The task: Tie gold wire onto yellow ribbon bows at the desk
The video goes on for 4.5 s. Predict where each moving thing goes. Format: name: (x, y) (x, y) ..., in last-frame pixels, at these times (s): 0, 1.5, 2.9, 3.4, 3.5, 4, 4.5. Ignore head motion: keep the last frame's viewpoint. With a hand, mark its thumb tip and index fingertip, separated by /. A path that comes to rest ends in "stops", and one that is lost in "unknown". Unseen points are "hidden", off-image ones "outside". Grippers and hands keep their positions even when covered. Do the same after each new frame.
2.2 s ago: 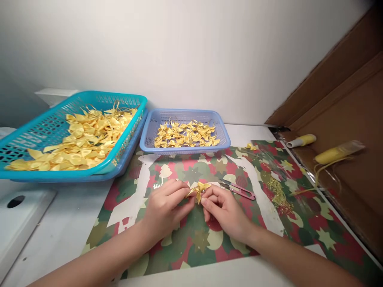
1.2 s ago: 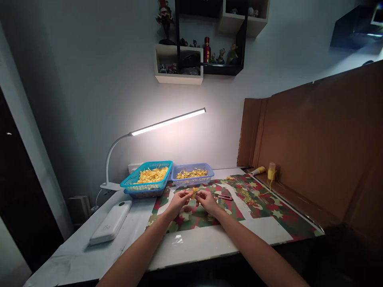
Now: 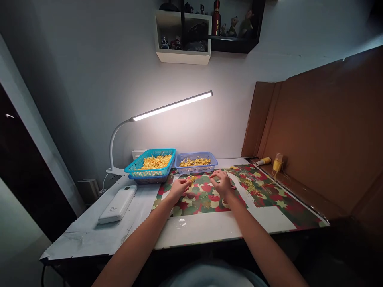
yellow ribbon bow: (191, 180) (198, 183) stops
right hand: (209, 181)/(208, 183) (200, 182)/(198, 185) (200, 183)/(198, 185) (199, 183)/(198, 184) (200, 183)/(198, 184) (199, 184)/(198, 184) (203, 179)/(203, 181)

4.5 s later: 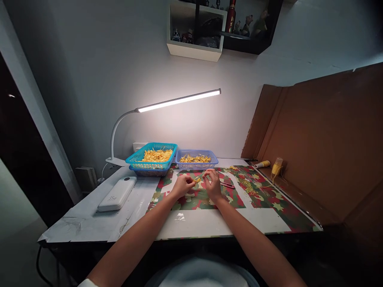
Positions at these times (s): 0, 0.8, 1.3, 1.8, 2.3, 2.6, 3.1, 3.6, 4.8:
yellow ribbon bow: (197, 180) (194, 181) (193, 182) (195, 182) (196, 182) (197, 182) (197, 183) (192, 184) (192, 189)
right hand: (204, 176)/(203, 178) (244, 163)/(244, 167) (245, 161)/(246, 164) (196, 184)/(195, 182) (199, 183)/(199, 183) (199, 183)/(199, 183) (199, 183)/(199, 186) (205, 179)/(204, 178) (200, 173)/(197, 173)

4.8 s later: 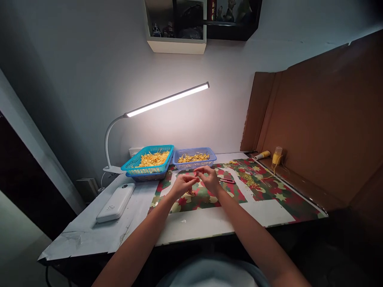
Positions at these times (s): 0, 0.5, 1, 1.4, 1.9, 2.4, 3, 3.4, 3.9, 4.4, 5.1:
left hand: (199, 179)/(199, 181) (194, 176)/(195, 180) (191, 174)/(191, 176) (190, 177)/(190, 181) (192, 175)/(193, 177) (188, 172)/(185, 170) (184, 185)/(182, 183) (188, 185)/(185, 185) (188, 182)/(186, 180) (190, 179)/(188, 178) (192, 180)/(190, 177)
right hand: (197, 172)/(194, 172) (197, 171)/(196, 171) (194, 174)/(190, 174) (192, 176)/(189, 173) (195, 175)/(196, 179) (197, 174)/(199, 177) (197, 174)/(199, 177) (204, 168)/(205, 171) (210, 166)/(212, 169) (208, 179)/(211, 184) (192, 180)/(192, 184)

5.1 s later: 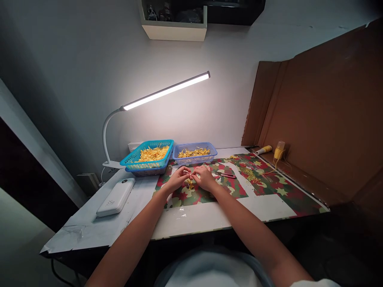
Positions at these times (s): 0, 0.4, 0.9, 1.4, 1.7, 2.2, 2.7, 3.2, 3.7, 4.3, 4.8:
left hand: (192, 175)/(190, 172) (191, 175)/(188, 172) (190, 175)/(187, 173) (189, 177)/(189, 176) (188, 181)/(192, 181) (195, 176)/(195, 172) (192, 179)/(193, 176) (191, 180)/(192, 177) (199, 177)/(197, 177) (194, 179)/(193, 177) (194, 181)/(192, 176)
right hand: (192, 175)/(192, 179) (195, 175)/(194, 178) (193, 177)/(195, 177) (195, 176)/(197, 179) (196, 174)/(198, 177) (196, 174)/(197, 176) (198, 173)/(199, 175) (203, 169)/(203, 173) (201, 169)/(201, 172) (204, 168)/(204, 172) (203, 171)/(201, 167)

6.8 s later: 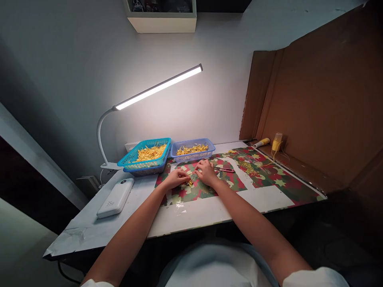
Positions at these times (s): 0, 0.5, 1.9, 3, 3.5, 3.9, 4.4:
yellow ribbon bow: (190, 183) (189, 182) (190, 182) (192, 183) (199, 186) stops
pink thread snips: (226, 170) (226, 170) (226, 170) (226, 170) (226, 170) (222, 168) (209, 172)
left hand: (192, 178)/(190, 181) (191, 176)/(190, 172) (191, 178)/(189, 172) (192, 179)/(192, 178) (198, 182)/(201, 181) (201, 186)/(202, 181) (201, 185)/(203, 179)
right hand: (195, 171)/(195, 172) (194, 171)/(194, 173) (196, 169)/(196, 170) (199, 167)/(199, 168) (208, 164)/(207, 163) (224, 170)/(226, 170) (207, 178)/(212, 180)

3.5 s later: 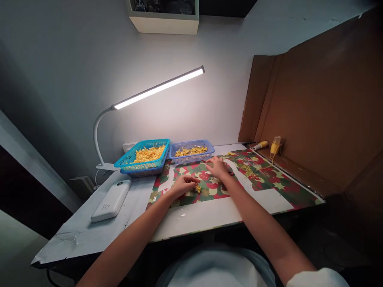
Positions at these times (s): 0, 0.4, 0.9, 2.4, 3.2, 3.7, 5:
yellow ribbon bow: (197, 188) (199, 189) (199, 189) (201, 177) (194, 181) (197, 185) (196, 183)
pink thread snips: (230, 172) (221, 170) (208, 175) (208, 178) (200, 168) (199, 170) (199, 174)
left hand: (197, 185)/(199, 183) (200, 188)/(201, 183) (200, 188)/(201, 181) (197, 183)/(198, 175) (194, 173)/(197, 169) (192, 175)/(192, 175) (198, 179)/(193, 187)
right hand: (207, 166)/(206, 165) (222, 172)/(225, 172) (206, 180)/(211, 183) (209, 186)/(222, 184) (194, 178)/(204, 176) (197, 183)/(201, 179) (197, 183)/(202, 182)

